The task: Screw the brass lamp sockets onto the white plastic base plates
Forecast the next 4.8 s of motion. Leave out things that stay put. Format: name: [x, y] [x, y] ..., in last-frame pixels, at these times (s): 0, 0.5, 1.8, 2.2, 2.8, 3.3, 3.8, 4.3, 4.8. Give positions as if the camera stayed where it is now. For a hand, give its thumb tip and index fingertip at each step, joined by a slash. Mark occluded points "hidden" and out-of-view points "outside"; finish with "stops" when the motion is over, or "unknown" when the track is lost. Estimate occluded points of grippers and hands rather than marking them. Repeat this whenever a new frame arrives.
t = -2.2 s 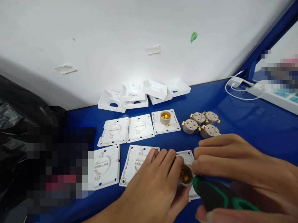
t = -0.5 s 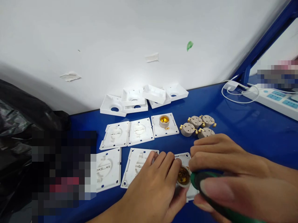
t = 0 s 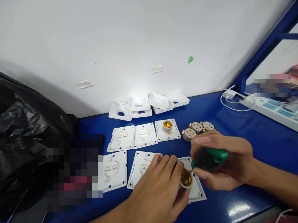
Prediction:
green and black screwdriver: [206, 160] [202, 150] [204, 156] [203, 156] [202, 155] [199, 154] [197, 151] [198, 153] [196, 151]
right hand: [191, 170]/[197, 138] [189, 160]/[194, 133] [191, 164]/[196, 139] [191, 166]/[199, 139] [191, 167]/[198, 138] [190, 168]/[192, 137] [191, 166]/[190, 133] [194, 169]/[192, 134] [194, 169]/[186, 131]

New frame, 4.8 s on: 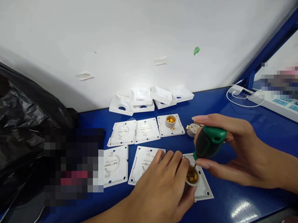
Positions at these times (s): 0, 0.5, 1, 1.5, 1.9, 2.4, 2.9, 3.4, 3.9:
green and black screwdriver: [207, 144] [204, 139] [207, 140] [211, 146] [212, 150] [213, 151] [213, 151] [212, 148] [208, 142]
right hand: [202, 164]/[198, 119] [202, 161]/[195, 116] [205, 164]/[201, 113] [207, 165]/[204, 116] [205, 165]/[204, 121] [204, 167]/[201, 120] [205, 168]/[207, 121] [204, 165]/[202, 117] [208, 161]/[206, 113]

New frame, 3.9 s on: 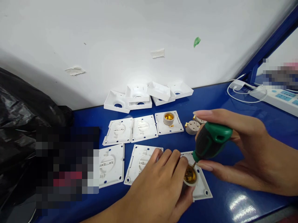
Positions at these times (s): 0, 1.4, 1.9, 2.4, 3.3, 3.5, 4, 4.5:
green and black screwdriver: [208, 142] hidden hidden [215, 146] [209, 140] [208, 137] [230, 150] [233, 155]
brass lamp socket: [190, 175] [190, 176] [190, 177] [190, 175] [189, 175] [188, 172] [186, 171] [187, 170]
white plastic base plate: [192, 176] [192, 176] [192, 176] [192, 176] [192, 176] [190, 174] stops
left hand: [190, 185]/[191, 171] [191, 183]/[189, 164] [190, 184]/[189, 165] [191, 182]/[191, 165] [187, 182]/[191, 167] [188, 179]/[190, 167] [187, 179]/[190, 161] [187, 176]/[190, 162]

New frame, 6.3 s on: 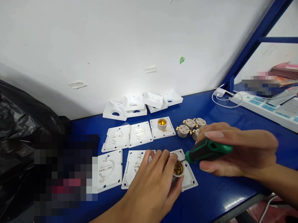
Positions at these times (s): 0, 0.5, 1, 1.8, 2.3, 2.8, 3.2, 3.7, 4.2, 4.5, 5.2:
green and black screwdriver: [204, 151] hidden hidden [178, 139] [187, 148] [184, 144] [186, 153] [189, 148] [183, 156] [189, 151] [182, 150]
left hand: [179, 175]/[181, 163] [178, 174]/[180, 163] [178, 173]/[180, 165] [176, 173]/[179, 160] [177, 173]/[178, 168] [178, 174]/[178, 167] [178, 174]/[178, 168] [177, 174]/[177, 168] [179, 174]/[180, 163] stops

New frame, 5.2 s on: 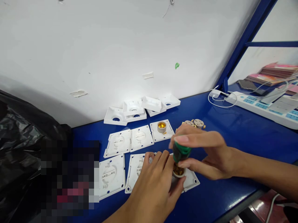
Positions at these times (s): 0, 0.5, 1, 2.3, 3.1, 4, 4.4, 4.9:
green and black screwdriver: [181, 150] [181, 147] [186, 151] [190, 144] [187, 149] [186, 149] [188, 147] [188, 145]
right hand: [181, 166]/[176, 142] [182, 167]/[180, 134] [182, 167]/[180, 140] [183, 163]/[185, 135] [187, 163]/[182, 141] [187, 165]/[182, 137] [186, 163]/[183, 135] [186, 161]/[184, 133]

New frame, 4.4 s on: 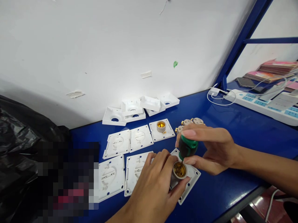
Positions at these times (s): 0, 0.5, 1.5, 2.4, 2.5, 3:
right hand: [186, 163]/[182, 134] [186, 161]/[183, 132] [186, 166]/[182, 136] [194, 166]/[178, 145] [192, 165]/[177, 144] [189, 164]/[179, 142]

